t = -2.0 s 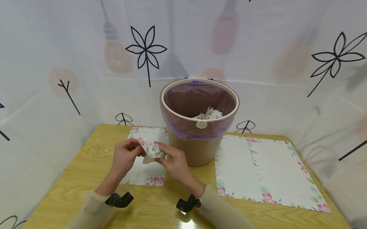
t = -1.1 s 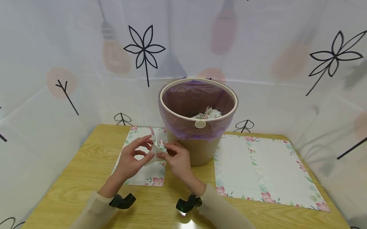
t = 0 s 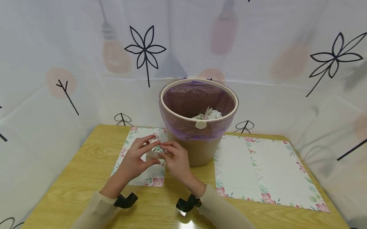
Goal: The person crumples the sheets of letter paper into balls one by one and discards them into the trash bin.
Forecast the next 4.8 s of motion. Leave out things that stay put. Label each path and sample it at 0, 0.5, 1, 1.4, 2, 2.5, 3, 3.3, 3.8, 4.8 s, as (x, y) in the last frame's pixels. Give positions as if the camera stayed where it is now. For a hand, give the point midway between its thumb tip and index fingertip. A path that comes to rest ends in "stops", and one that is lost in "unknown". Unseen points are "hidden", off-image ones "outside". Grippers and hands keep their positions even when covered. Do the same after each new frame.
left hand: (165, 153) (164, 153) (158, 152) (157, 153) (159, 154) (157, 152) (158, 157) (160, 158) (158, 161) (155, 145)

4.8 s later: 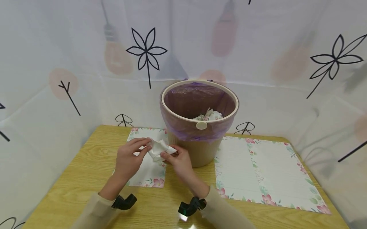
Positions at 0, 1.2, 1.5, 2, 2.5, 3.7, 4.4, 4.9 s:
floral letter paper: (159, 149) (156, 153) (156, 153) (156, 157) (158, 156) (163, 158) (174, 163) (197, 166)
left hand: (156, 146) (159, 152) (159, 154) (159, 154) (161, 154) (159, 120) (170, 105) (171, 105)
right hand: (167, 151) (163, 154) (163, 155) (161, 151) (164, 154) (171, 156) (183, 161) (204, 165)

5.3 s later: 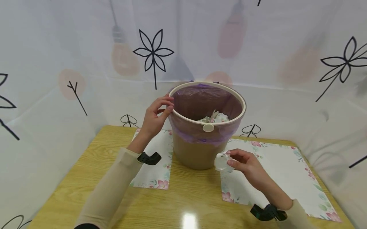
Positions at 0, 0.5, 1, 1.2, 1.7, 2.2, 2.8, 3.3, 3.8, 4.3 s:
floral letter paper: (224, 163) (253, 137) (267, 109) (266, 99) (241, 89) (221, 100) (190, 116) stops
right hand: (232, 159) (264, 134) (278, 104) (276, 93) (247, 84) (226, 94) (219, 95) (230, 94) (251, 105) (251, 145)

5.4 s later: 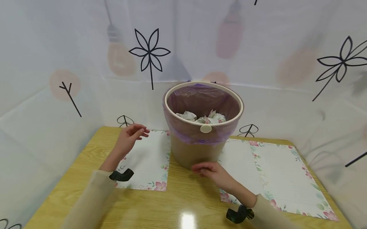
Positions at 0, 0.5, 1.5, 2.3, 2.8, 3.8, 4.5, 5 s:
floral letter paper: (146, 158) (146, 158) (148, 160) (153, 155) stops
left hand: (149, 130) (141, 149) (143, 154) (153, 149) (158, 152) (161, 161) (156, 160) (155, 153)
right hand: (201, 171) (184, 170) (167, 162) (163, 154) (162, 151) stops

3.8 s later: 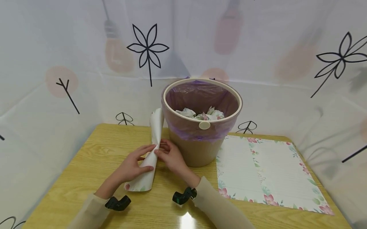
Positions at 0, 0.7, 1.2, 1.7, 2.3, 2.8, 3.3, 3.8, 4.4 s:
floral letter paper: (153, 151) (151, 150) (149, 149) (150, 150) (151, 147) (151, 143) (147, 142) (150, 142) (154, 144)
left hand: (160, 157) (155, 157) (154, 150) (154, 144) (156, 155) (153, 152) (148, 152) (151, 152) (156, 150)

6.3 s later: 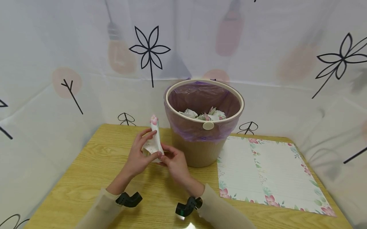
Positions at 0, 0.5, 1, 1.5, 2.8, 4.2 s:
floral letter paper: (154, 142) (156, 146) (157, 147) (157, 148) (158, 157) (161, 156)
left hand: (164, 143) (166, 146) (161, 146) (160, 145) (165, 153) (158, 153)

